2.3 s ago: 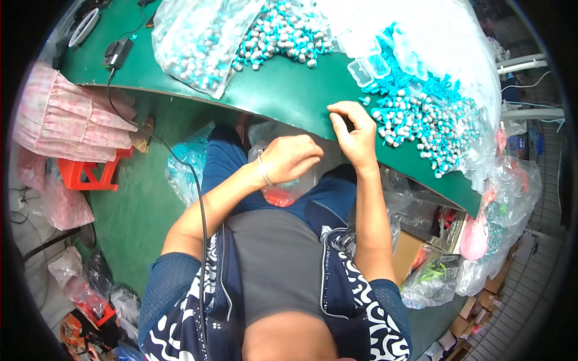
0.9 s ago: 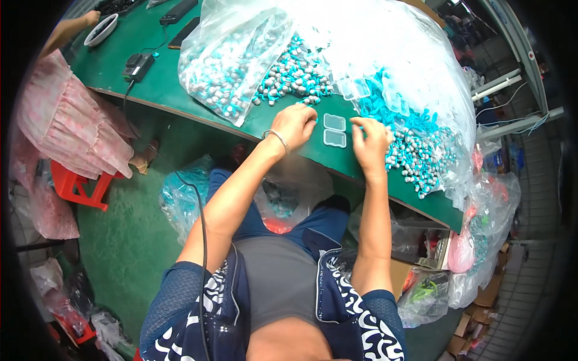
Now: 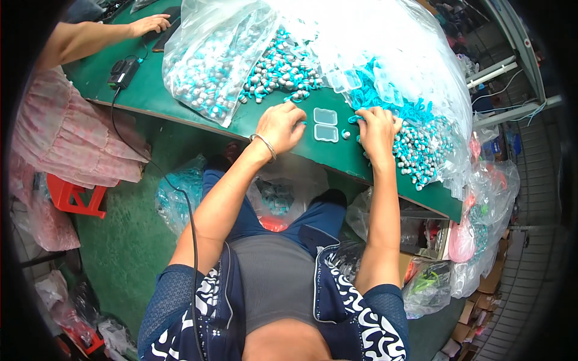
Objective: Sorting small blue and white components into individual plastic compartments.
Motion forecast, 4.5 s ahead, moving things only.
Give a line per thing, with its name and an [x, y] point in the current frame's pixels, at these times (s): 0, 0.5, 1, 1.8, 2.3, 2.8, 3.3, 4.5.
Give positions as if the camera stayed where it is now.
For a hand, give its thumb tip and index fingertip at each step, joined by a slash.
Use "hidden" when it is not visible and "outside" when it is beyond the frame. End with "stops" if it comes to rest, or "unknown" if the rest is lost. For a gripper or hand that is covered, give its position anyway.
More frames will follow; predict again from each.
coiled blue cord: [355, 118] [359, 117] [324, 129] stops
blue and white earplug: [346, 134] [346, 134] [346, 135] [345, 135] [344, 139] [343, 139] [333, 135] hidden
left hand: [302, 125]/[301, 119] [302, 126]/[301, 119] [302, 126]/[301, 119] [302, 125]/[302, 118] [299, 127]/[301, 121] [298, 133]/[301, 127] [319, 133]/[320, 129] [322, 139]/[323, 120]
right hand: [360, 120]/[358, 117] [354, 115]/[358, 107] [329, 133]/[330, 124] [347, 137]/[350, 132] [348, 142]/[348, 140] [347, 143]/[348, 140] [335, 137]/[336, 134] [330, 142]/[335, 128]

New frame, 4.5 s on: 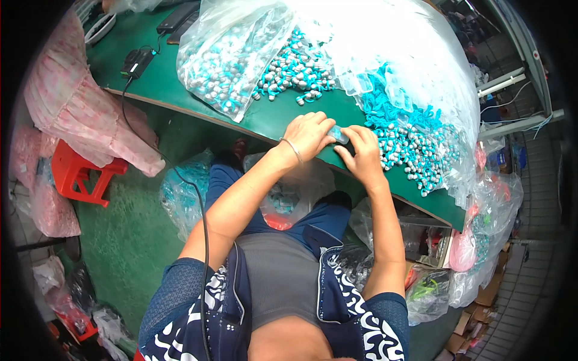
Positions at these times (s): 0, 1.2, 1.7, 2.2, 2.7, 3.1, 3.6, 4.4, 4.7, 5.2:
clear hinged plastic case: [356, 84] [332, 111] [333, 117] [332, 121] [330, 121] [333, 122] stops
coiled blue cord: hidden hidden hidden [356, 115] [329, 125] [334, 127] stops
blue and white earplug: hidden hidden hidden hidden hidden hidden hidden [305, 105] [308, 121] [310, 121]
left hand: [332, 140]/[334, 122] [298, 204]/[296, 197] [329, 137]/[330, 113] [326, 136]/[327, 117] [322, 139]/[324, 120] [322, 140]/[324, 120] [322, 137]/[325, 118] [299, 108]/[303, 100] [303, 123]/[309, 115] [303, 122]/[306, 118]
right hand: [340, 144]/[345, 130] [336, 123]/[337, 112] [341, 135]/[342, 126] [357, 121]/[360, 117] [332, 132]/[333, 129] [342, 129]/[342, 122] [367, 137]/[370, 131] [358, 142]/[361, 137] [355, 146]/[355, 134] [355, 145]/[359, 141]

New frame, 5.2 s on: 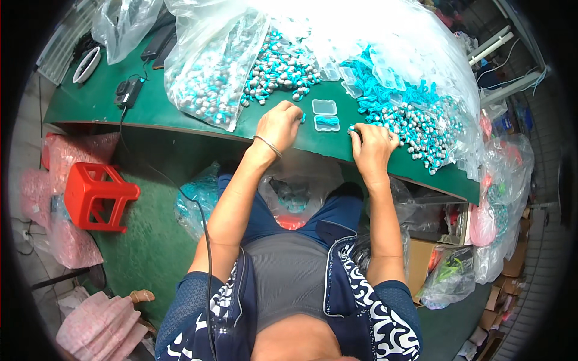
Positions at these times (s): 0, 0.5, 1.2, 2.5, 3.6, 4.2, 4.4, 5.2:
clear hinged plastic case: [325, 116] [325, 116] [326, 115] [328, 116] [327, 133] hidden hidden hidden
clear hinged plastic case: [350, 82] [350, 82] [350, 82] [350, 82] [344, 86] [336, 83] [337, 85] [335, 116]
blue and white earplug: [351, 129] [345, 128] [333, 127] [337, 126] hidden hidden hidden hidden
left hand: [296, 120]/[299, 115] [308, 122]/[308, 117] [319, 127]/[318, 123] [321, 135]/[322, 113] [323, 137]/[317, 131] [309, 200]/[304, 193] [310, 197]/[309, 190] [286, 110]/[285, 102]
right hand: [352, 134]/[356, 129] [346, 132]/[349, 126] [334, 129]/[335, 127] [336, 109]/[335, 100] [339, 91]/[339, 76] [336, 101]/[329, 86] [337, 99]/[339, 83] [347, 97]/[342, 90]

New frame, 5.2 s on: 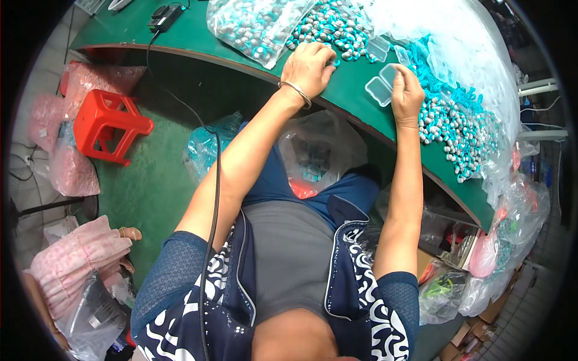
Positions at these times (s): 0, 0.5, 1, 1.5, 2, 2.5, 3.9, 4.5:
clear hinged plastic case: [384, 85] [372, 92] [372, 92] [372, 92] [372, 92] [372, 92] [375, 86] [373, 86]
coiled blue cord: hidden hidden hidden hidden [399, 79] [394, 78] [374, 91] [371, 92]
blue and white earplug: [335, 63] [343, 74] [344, 74] [344, 73] [346, 74] [346, 75] hidden hidden
left hand: [332, 67]/[333, 58] [337, 77]/[338, 72] [339, 78]/[340, 71] [340, 77]/[340, 72] [342, 78]/[342, 73] [342, 78]/[341, 73] [370, 104]/[371, 82] [340, 72]/[345, 62]
right hand: [398, 73]/[394, 65] [391, 73]/[389, 67] [424, 74]/[422, 68] [417, 73]/[418, 67] [405, 80]/[406, 78] [400, 85]/[399, 77] [384, 95]/[385, 91] [423, 116]/[425, 113]

